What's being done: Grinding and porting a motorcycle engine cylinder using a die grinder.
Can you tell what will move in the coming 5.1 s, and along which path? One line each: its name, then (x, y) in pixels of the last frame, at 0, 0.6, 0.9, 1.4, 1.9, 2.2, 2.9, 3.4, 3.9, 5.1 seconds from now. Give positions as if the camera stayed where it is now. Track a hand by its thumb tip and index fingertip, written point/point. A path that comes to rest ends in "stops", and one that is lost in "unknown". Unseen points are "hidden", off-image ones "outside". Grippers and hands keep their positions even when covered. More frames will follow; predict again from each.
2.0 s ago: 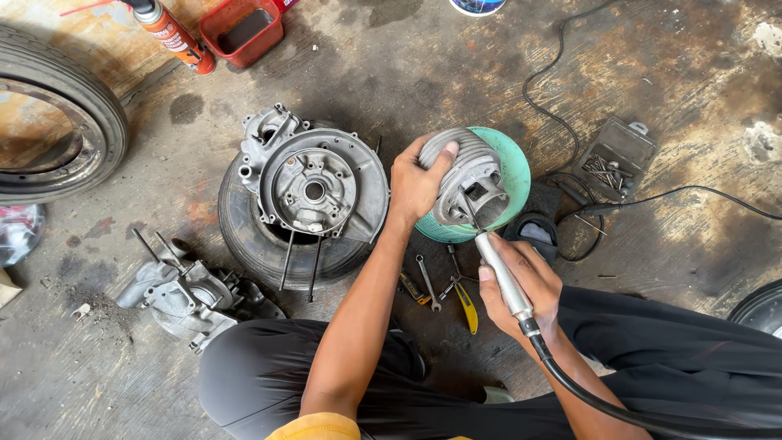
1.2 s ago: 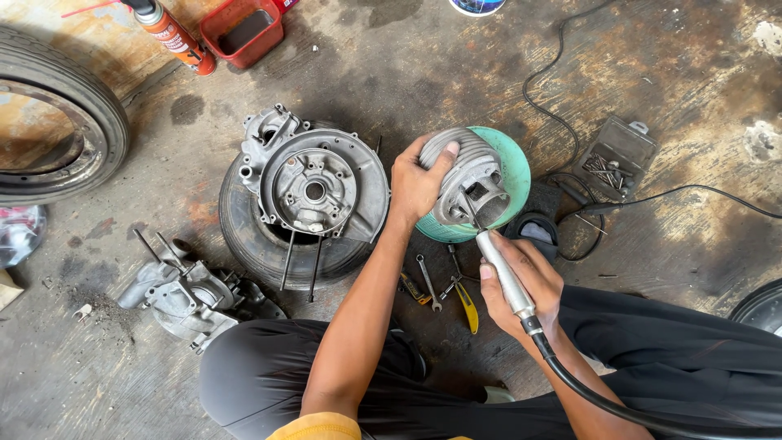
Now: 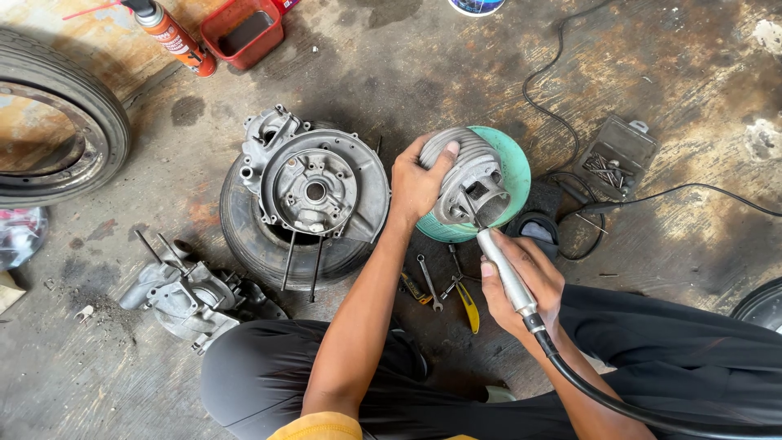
silver flexible-shaft die grinder: (506, 271) (507, 271) (507, 270) (507, 270) (507, 268) (508, 267) (509, 265) (510, 263) (511, 261) (600, 299)
left hand: (455, 152)/(444, 138) (455, 151)/(444, 138) (456, 152)/(444, 138) (455, 151)/(444, 138) (456, 151)/(444, 138) (455, 152)/(443, 137) (455, 152)/(444, 137) (455, 151)/(443, 138) (456, 153)/(443, 138) (430, 150)/(438, 138)
right hand: (486, 258)/(487, 234) (486, 257)/(489, 233) (486, 256)/(489, 233) (485, 256)/(489, 233) (486, 254)/(490, 229) (486, 254)/(489, 232) (489, 253)/(491, 228) (491, 249)/(493, 226) (493, 247)/(494, 224) (582, 290)/(584, 248)

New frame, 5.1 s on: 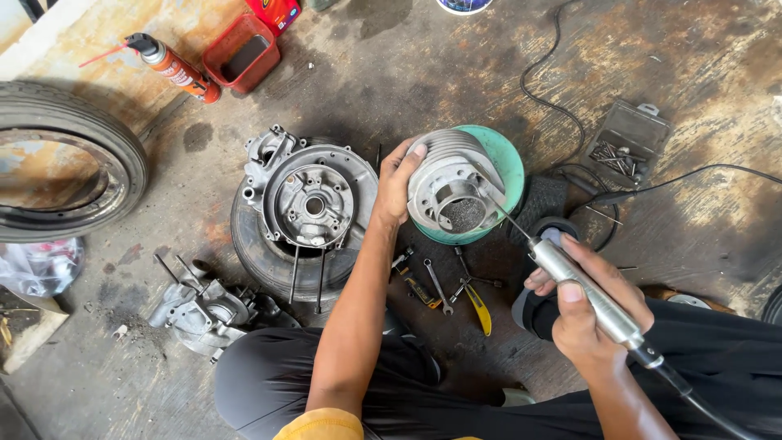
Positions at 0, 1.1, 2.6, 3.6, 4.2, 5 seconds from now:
silver flexible-shaft die grinder: (584, 291) (561, 297) (503, 286) (489, 273) (483, 270) (483, 270)
right hand: (563, 283)/(568, 239) (530, 290)/(541, 251) (489, 283)/(484, 251) (473, 270)/(469, 241) (469, 269)/(465, 238) (467, 269)/(463, 236)

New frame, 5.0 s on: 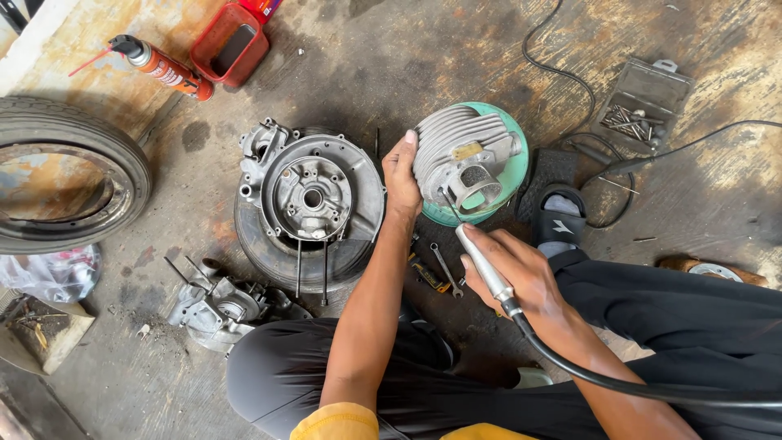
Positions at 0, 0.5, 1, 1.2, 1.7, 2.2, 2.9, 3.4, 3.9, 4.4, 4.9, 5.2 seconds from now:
finned metal engine cylinder: (461, 155) (460, 155) (461, 153) (461, 153) (462, 153) (456, 152) (442, 144) (447, 137) (447, 137) (460, 137) (462, 152) (455, 154)
silver flexible-shaft die grinder: (484, 262) (487, 264) (488, 263) (487, 262) (487, 265) (512, 306) (536, 303) (546, 304) (539, 297) (545, 289) (557, 288) (554, 298)
left hand: (414, 134)/(426, 139) (412, 133)/(426, 135) (413, 132)/(426, 132) (413, 132)/(426, 133) (415, 131)/(428, 136) (407, 128)/(423, 131) (378, 131)/(411, 120) (377, 133)/(413, 113) (380, 133)/(415, 113) (412, 129)/(423, 121) (425, 134)/(432, 119) (422, 122)/(421, 122)
right hand: (468, 261)/(460, 228) (470, 267)/(462, 228) (474, 264)/(464, 229) (470, 265)/(460, 226) (470, 266)/(460, 229) (492, 296)/(487, 262) (516, 293)/(509, 260) (515, 298)/(523, 258) (511, 291)/(514, 252) (522, 278)/(512, 248) (536, 280)/(527, 255) (532, 289)/(519, 262)

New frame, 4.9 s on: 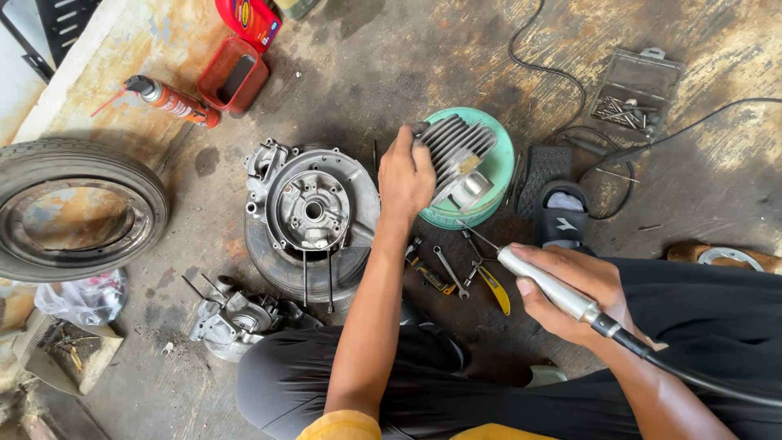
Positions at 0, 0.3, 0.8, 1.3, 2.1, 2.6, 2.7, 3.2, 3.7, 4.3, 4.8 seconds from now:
silver flexible-shaft die grinder: (546, 282) (543, 292) (520, 287) (510, 284) (506, 269) (506, 265) (506, 265) (505, 263) stops
left hand: (418, 144)/(425, 129) (416, 133)/(416, 133) (404, 137)/(415, 141) (420, 141)/(430, 143) (407, 139)/(421, 148) (405, 139)/(420, 150) stops
right hand: (527, 276)/(516, 252) (523, 285)/(508, 259) (501, 282)/(494, 255) (491, 279)/(485, 255) (490, 265)/(484, 237) (488, 263)/(482, 236) (488, 263)/(482, 236) (487, 260)/(482, 235) stops

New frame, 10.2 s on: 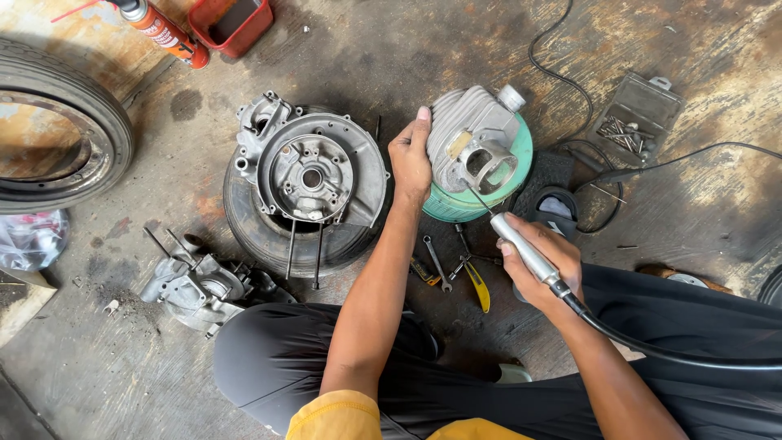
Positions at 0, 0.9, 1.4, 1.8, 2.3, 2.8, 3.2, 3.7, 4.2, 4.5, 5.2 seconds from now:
left hand: (429, 113)/(441, 133) (427, 112)/(439, 133) (429, 112)/(441, 128) (427, 113)/(438, 130) (426, 112)/(437, 125) (422, 110)/(435, 129) stops

